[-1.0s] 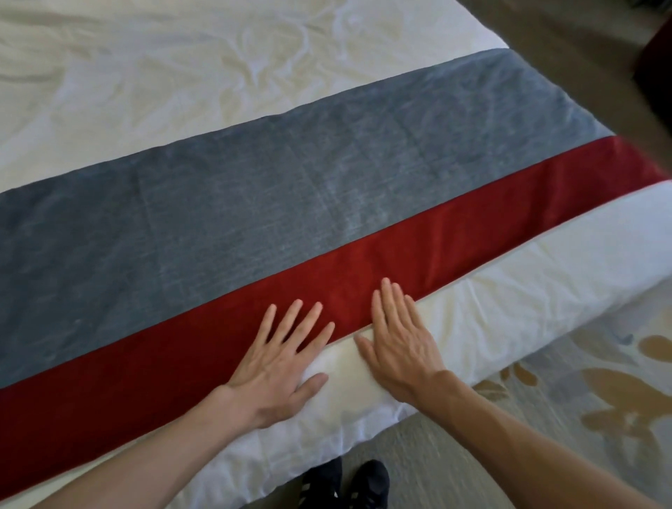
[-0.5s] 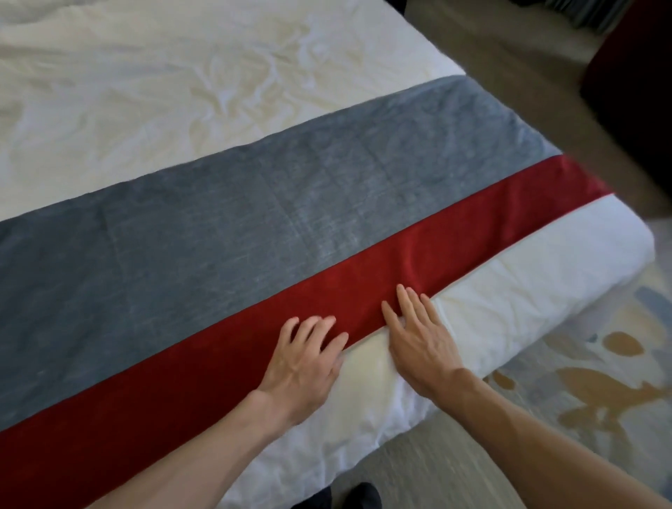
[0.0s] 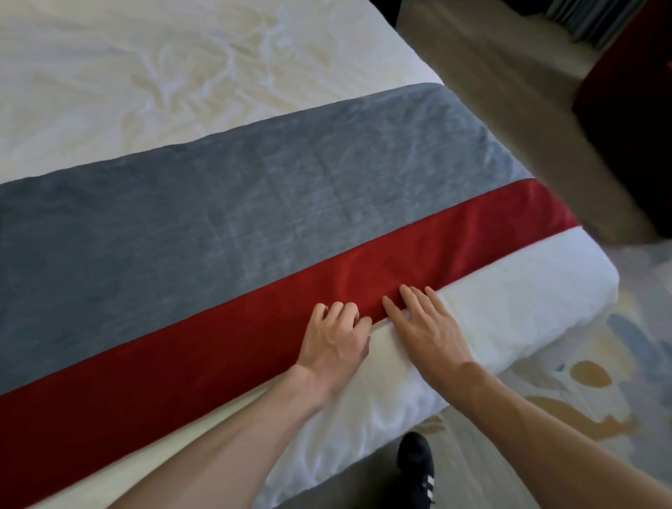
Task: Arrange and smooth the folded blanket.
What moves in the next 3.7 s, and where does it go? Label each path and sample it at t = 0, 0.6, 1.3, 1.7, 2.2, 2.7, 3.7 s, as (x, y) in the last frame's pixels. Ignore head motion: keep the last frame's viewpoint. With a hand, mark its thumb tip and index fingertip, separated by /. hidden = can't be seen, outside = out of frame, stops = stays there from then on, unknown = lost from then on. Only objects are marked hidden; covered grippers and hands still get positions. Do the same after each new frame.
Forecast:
gray and red folded blanket: (231, 247) (305, 219) (308, 219) (362, 194) (452, 161) (432, 173) (392, 179)
left hand: (364, 333)/(360, 334) (408, 322)/(419, 317) (462, 335)/(440, 289) (529, 279)/(516, 240) (548, 235)/(536, 222) (550, 226)/(523, 198) (506, 163)/(480, 130)
right hand: (409, 332)/(393, 296) (487, 289)/(478, 288) (485, 319)/(472, 293) (543, 265)/(526, 237) (590, 227)/(581, 230) (556, 217)/(548, 198) (540, 168)/(528, 138)

